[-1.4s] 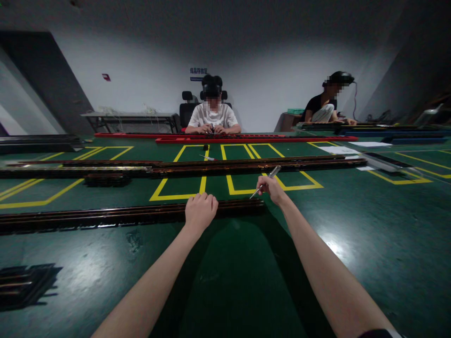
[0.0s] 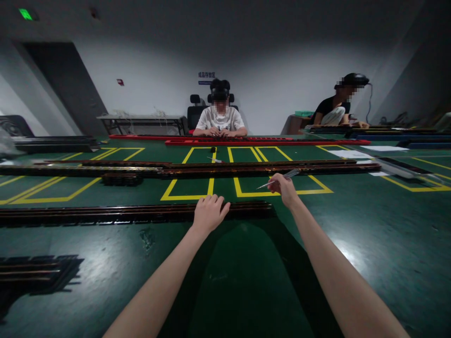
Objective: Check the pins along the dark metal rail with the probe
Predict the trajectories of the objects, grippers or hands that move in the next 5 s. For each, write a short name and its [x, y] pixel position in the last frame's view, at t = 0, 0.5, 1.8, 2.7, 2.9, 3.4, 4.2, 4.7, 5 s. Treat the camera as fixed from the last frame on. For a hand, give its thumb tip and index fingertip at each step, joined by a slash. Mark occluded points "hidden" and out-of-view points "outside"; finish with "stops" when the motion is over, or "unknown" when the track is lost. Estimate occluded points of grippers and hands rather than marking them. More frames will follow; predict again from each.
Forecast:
slim silver probe: [279, 179] [252, 206] [178, 224] [114, 236] [108, 240] [114, 251] [239, 199] [270, 176] [266, 175]
long dark metal rail: [134, 214] [73, 219] outside outside outside outside outside stops
long dark metal rail: [268, 171] [268, 171] [268, 171] [268, 171] [268, 171] [268, 171] [268, 171] [268, 171] [256, 178]
left hand: [230, 203]/[224, 203] [234, 210]/[225, 204] [142, 227]/[141, 219] [66, 239]/[72, 229] [58, 243]/[64, 232] [51, 246]/[59, 233] [194, 200]/[196, 198] [208, 177]/[205, 168] [213, 174]/[207, 168]
right hand: [272, 177]/[271, 182] [243, 214]/[247, 210] [175, 228]/[172, 229] [109, 238]/[105, 239] [103, 242]/[100, 241] [111, 254]/[102, 237] [237, 199]/[234, 195] [263, 179]/[265, 173] [260, 176]/[261, 169]

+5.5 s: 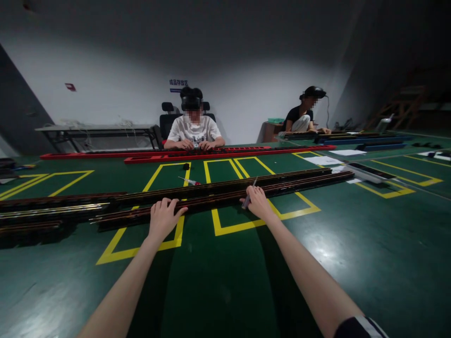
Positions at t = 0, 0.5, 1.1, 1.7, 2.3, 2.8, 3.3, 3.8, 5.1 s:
slim silver probe: [249, 196] [254, 208] [261, 215] [243, 231] [256, 236] [149, 272] [137, 260] [141, 254] [141, 253]
long dark metal rail: [231, 198] [248, 232] hidden hidden hidden outside [256, 288] [250, 283] [255, 275]
left hand: [186, 207]/[178, 200] [182, 222]/[176, 213] [187, 234]/[179, 224] [208, 241]/[203, 229] [86, 260]/[100, 253] [95, 257]/[113, 255] [95, 258]/[112, 257] stops
right hand: [241, 198]/[246, 195] [243, 209]/[251, 206] [250, 216]/[257, 217] [231, 235]/[239, 230] [242, 232]/[251, 234] [114, 281]/[119, 276] [96, 273]/[107, 279] [106, 269]/[110, 273] [110, 266]/[112, 276]

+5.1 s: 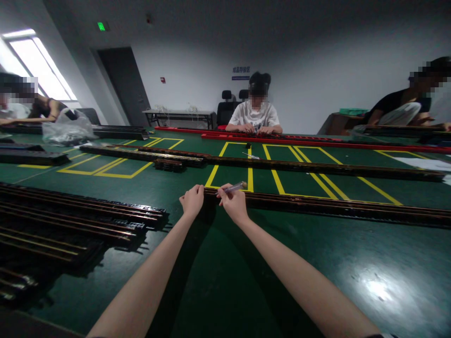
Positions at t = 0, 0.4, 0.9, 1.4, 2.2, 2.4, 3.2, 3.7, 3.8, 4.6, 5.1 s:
slim silver probe: [233, 188] [235, 188] [244, 191] [245, 191] [250, 190] stops
long dark metal rail: [337, 207] [337, 208] [341, 208] [347, 209] stops
left hand: [201, 186]/[205, 191] [200, 186]/[207, 189] [206, 186]/[210, 185] [214, 190]/[217, 185] [217, 197]/[218, 190] stops
right hand: [218, 188]/[217, 194] [219, 189]/[218, 194] [226, 191]/[226, 196] [228, 190]/[228, 196] [232, 190]/[231, 195] stops

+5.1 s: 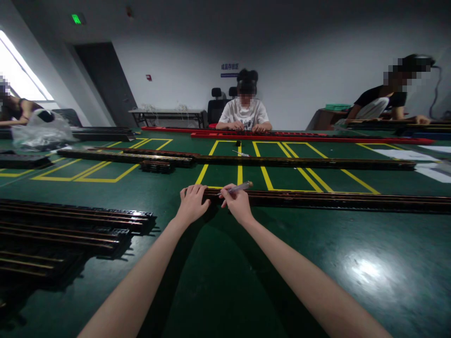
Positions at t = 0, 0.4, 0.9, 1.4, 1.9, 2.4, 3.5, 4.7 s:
slim silver probe: [238, 189] [238, 189] [240, 189] [244, 192] [250, 190] [249, 190] [252, 189] [255, 189]
left hand: [207, 198]/[207, 189] [207, 198]/[207, 189] [207, 198]/[209, 187] [215, 198]/[214, 189] [214, 198]/[214, 189] [214, 198]/[214, 189] [214, 197]/[214, 189] [214, 197]/[222, 187]
right hand: [221, 190]/[221, 194] [221, 191]/[221, 195] [223, 189]/[222, 194] [228, 192]/[227, 195] [231, 189]/[231, 194] [231, 190]/[231, 195] [234, 188]/[234, 195] [239, 188]/[237, 194]

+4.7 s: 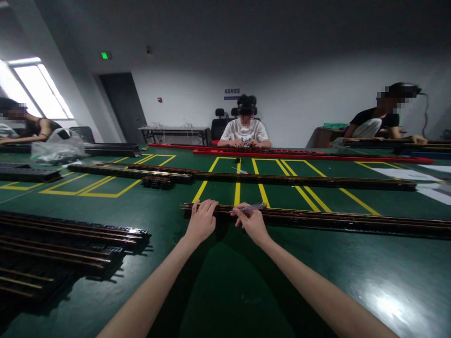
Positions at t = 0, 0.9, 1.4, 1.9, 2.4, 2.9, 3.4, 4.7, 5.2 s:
slim silver probe: [250, 208] [251, 209] [252, 208] [253, 208] [256, 206] [255, 207] [256, 206] [261, 207] [261, 207]
left hand: [211, 215]/[220, 204] [219, 214]/[221, 206] [219, 214]/[220, 206] [219, 214]/[220, 205] [219, 213]/[221, 206] [218, 212]/[223, 206] [216, 212]/[224, 205] [226, 214]/[226, 205] [226, 214]/[226, 206]
right hand: [234, 207]/[233, 212] [235, 208]/[234, 213] [236, 208]/[235, 213] [236, 208]/[236, 212] [240, 207]/[239, 212] [239, 207]/[238, 211] [240, 206]/[239, 211] [243, 204]/[244, 212] [243, 204]/[244, 212]

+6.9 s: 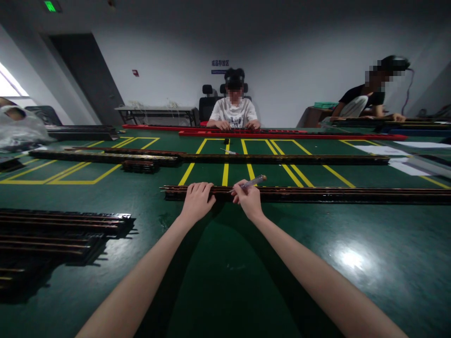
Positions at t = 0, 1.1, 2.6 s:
slim silver probe: [251, 183] [261, 185] [263, 187]
left hand: [214, 194]/[213, 187] [226, 195]/[226, 186] [225, 195]/[226, 186]
right hand: [232, 184]/[234, 191] [244, 187]/[243, 191] [244, 187]/[244, 192]

